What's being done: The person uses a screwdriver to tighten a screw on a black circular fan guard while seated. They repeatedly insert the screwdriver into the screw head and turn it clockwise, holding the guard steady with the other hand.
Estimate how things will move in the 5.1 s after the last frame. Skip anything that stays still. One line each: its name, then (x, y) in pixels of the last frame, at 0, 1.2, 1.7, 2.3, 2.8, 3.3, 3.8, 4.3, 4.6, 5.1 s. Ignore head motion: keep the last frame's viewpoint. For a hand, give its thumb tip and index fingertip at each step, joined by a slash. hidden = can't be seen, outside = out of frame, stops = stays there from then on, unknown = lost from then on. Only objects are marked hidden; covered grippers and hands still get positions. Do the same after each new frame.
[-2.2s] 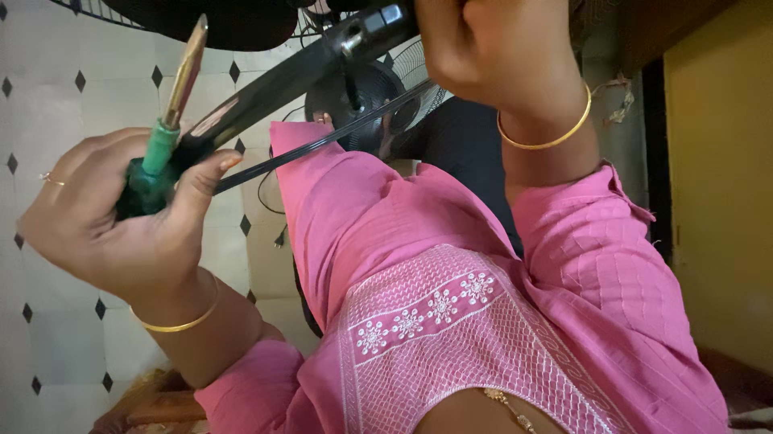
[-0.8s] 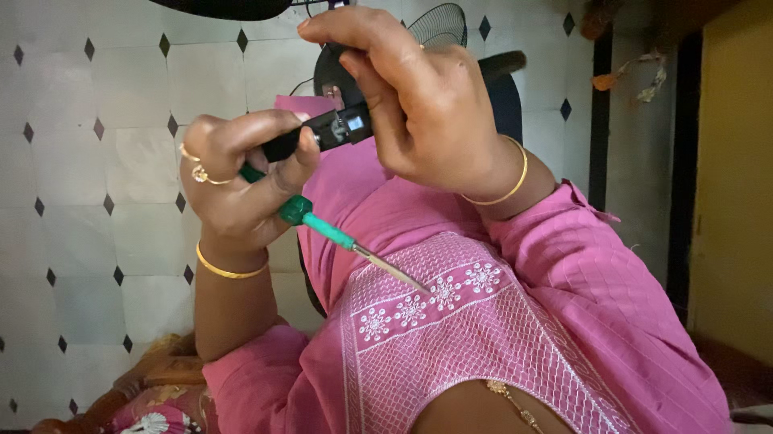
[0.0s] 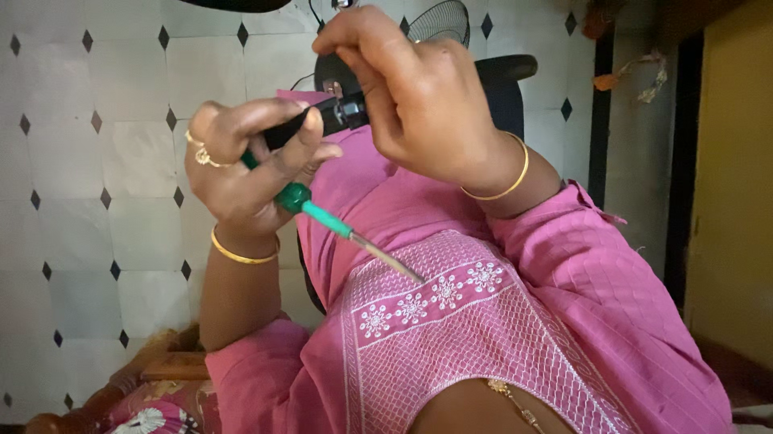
green-handled screwdriver: (319, 215) (351, 216) (357, 195) (369, 236) (389, 244) (368, 228) (344, 219) (361, 221) (356, 191) (358, 198)
black circular fan guard ring: (338, 116) (264, 143) (266, 138) (202, 145) (219, 195) (233, 165) (328, 170) (351, 164) (331, 147) (311, 160)
left hand: (339, 149)/(328, 126) (310, 141)/(336, 124) (304, 152)/(323, 123) (355, 171)/(354, 163) (363, 185)/(354, 187) (364, 172)/(335, 163) (352, 168)/(285, 155) (359, 168)/(323, 161) (334, 149)/(312, 121) (297, 160)/(323, 128)
right hand: (355, 57)/(338, 52) (364, 89)/(353, 94) (359, 98)/(343, 94) (411, 148)/(332, 110) (349, 129)/(348, 129) (345, 123)/(349, 129) (359, 186)/(335, 128) (369, 170)/(357, 137) (382, 157)/(375, 120) (394, 166)/(378, 130)

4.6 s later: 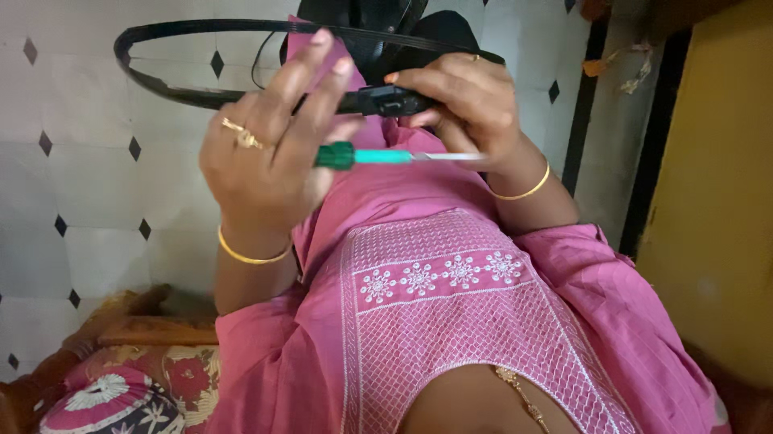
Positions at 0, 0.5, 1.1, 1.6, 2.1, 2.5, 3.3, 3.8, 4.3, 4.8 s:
green-handled screwdriver: (374, 157) (375, 165) (376, 163) (387, 175) (391, 176) (256, 136) (375, 169) (372, 159) (352, 143) (346, 146)
black circular fan guard ring: (348, 102) (323, 115) (322, 119) (335, 127) (391, 109) (326, 101) (301, 120) (301, 120) (330, 120) (342, 126)
left hand: (352, 106)/(336, 68) (307, 114)/(345, 79) (323, 126)/(343, 86) (336, 133)/(358, 93) (369, 130)/(366, 91) (307, 185)/(274, 164) (352, 191)/(352, 165) (344, 185)/(348, 154) (321, 178)/(332, 127) (336, 170)/(318, 115)
right hand: (400, 121)/(398, 77) (413, 133)/(399, 89) (400, 144)/(382, 79) (405, 129)/(388, 93) (402, 121)/(404, 74) (418, 105)/(430, 59) (435, 112)/(448, 60) (435, 110)/(445, 60) (436, 111)/(441, 66) (434, 118)/(436, 80)

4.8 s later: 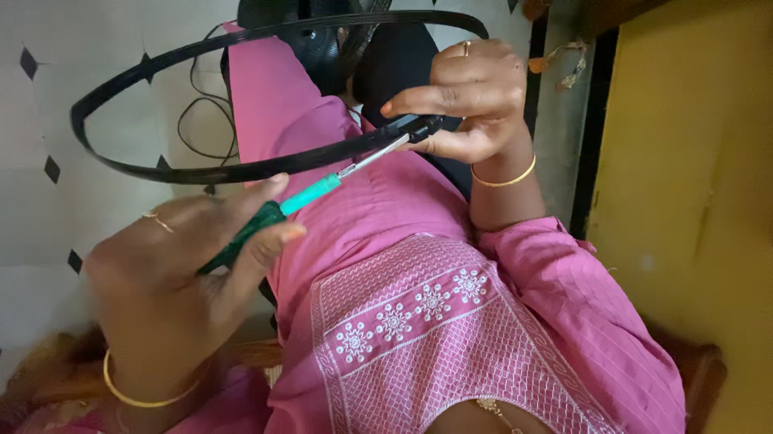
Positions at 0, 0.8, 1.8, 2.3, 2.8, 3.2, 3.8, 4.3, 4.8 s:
green-handled screwdriver: (304, 198) (327, 190) (316, 191) (319, 184) (320, 190) (321, 191) (325, 185) stops
black circular fan guard ring: (296, 163) (291, 141) (282, 148) (288, 127) (278, 151) (285, 141) (277, 154) (274, 148) (283, 142)
left hand: (296, 226)/(268, 168) (276, 221)/(298, 197) (265, 207)/(259, 196) (299, 216)/(269, 194) (273, 225)/(272, 204) (312, 255)/(269, 213) (278, 212)/(277, 187) (304, 226)/(271, 188) (286, 206)/(276, 184)
right hand: (397, 144)/(395, 105) (389, 133)/(394, 90) (404, 138)/(413, 90) (401, 129)/(413, 81) (398, 138)/(406, 91) stops

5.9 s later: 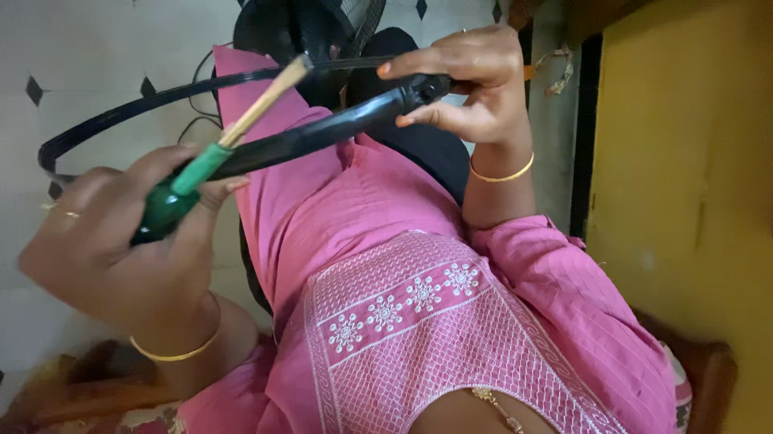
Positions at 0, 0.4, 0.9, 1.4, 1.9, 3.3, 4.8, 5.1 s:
green-handled screwdriver: (203, 166) (185, 178) (160, 131) (156, 158) (182, 147) (326, 107) (332, 97) (332, 94)
black circular fan guard ring: (284, 145) (286, 159) (305, 138) (294, 160) (299, 152) (342, 127) (337, 133) (338, 133)
left hand: (216, 186)/(173, 161) (221, 199)/(165, 175) (218, 171)/(179, 143) (200, 199)/(149, 170) (224, 184)/(176, 168) (328, 141)/(292, 124) (327, 145)/(303, 134) (330, 143)/(308, 123)
right hand: (394, 131)/(393, 74) (412, 166)/(390, 73) (450, 115)/(413, 69) (431, 120)/(414, 42) (429, 95)/(421, 29) (389, 148)/(347, 54) (343, 95)/(360, 101) (341, 90)/(365, 109)

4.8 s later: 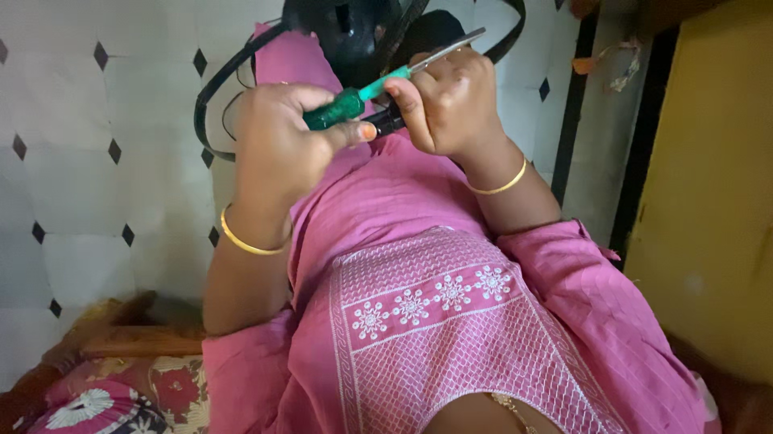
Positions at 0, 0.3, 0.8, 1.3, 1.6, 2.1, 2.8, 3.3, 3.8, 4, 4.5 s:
green-handled screwdriver: (379, 86) (379, 82) (380, 92) (407, 126) (411, 146) (384, 164) (403, 150) (404, 164) (407, 132) (361, 116) (284, 168)
black circular fan guard ring: (379, 122) (380, 122) (377, 104) (393, 103) (394, 113) (354, 127) (367, 109) (353, 124) (338, 117) (325, 109) (331, 89)
left hand: (369, 132)/(347, 119) (371, 131)/(353, 109) (370, 106)/(361, 88) (374, 117)/(379, 87) (365, 134)/(375, 97) (356, 140)/(347, 108) (369, 133)/(360, 118) (375, 134)/(369, 123) (399, 152)/(312, 75) (355, 150)/(285, 75) (282, 187)/(249, 158)
right hand: (390, 84)/(406, 92) (389, 79)/(410, 101) (406, 60)/(420, 90) (412, 53)/(425, 80) (392, 66)/(405, 77) (351, 89)/(370, 100) (389, 134)/(375, 91) (383, 147)/(376, 100) (391, 134)/(373, 108) (401, 119)/(390, 93) (418, 96)/(416, 65)

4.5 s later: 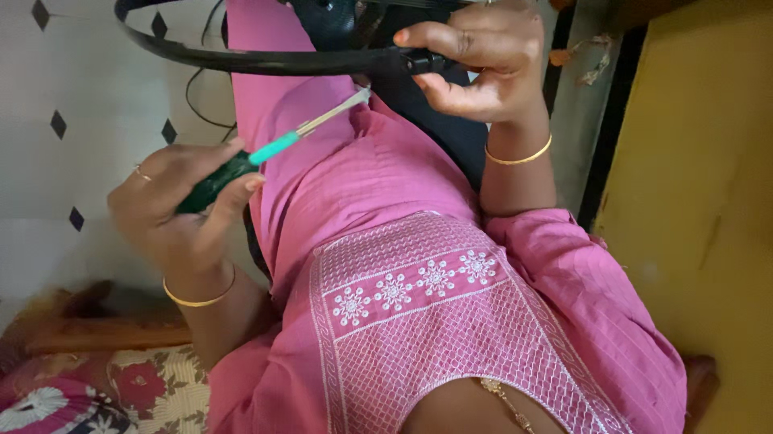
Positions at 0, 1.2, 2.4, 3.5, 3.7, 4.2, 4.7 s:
green-handled screwdriver: (268, 151) (340, 133) (334, 120) (341, 122) (341, 121) (317, 120) (326, 121)
black circular fan guard ring: (320, 63) (291, 75) (290, 79) (322, 64) (321, 74) (319, 81) (317, 75)
left hand: (266, 172)/(228, 139) (318, 159)/(302, 125) (310, 146)/(298, 109) (287, 129)/(325, 122) (310, 147)/(302, 104) (307, 139)/(270, 109) (310, 140)/(284, 118)
right hand: (415, 74)/(414, 39) (453, 71)/(450, 29) (454, 86)/(449, 47) (448, 72)/(447, 34) (443, 80)/(442, 43) stops

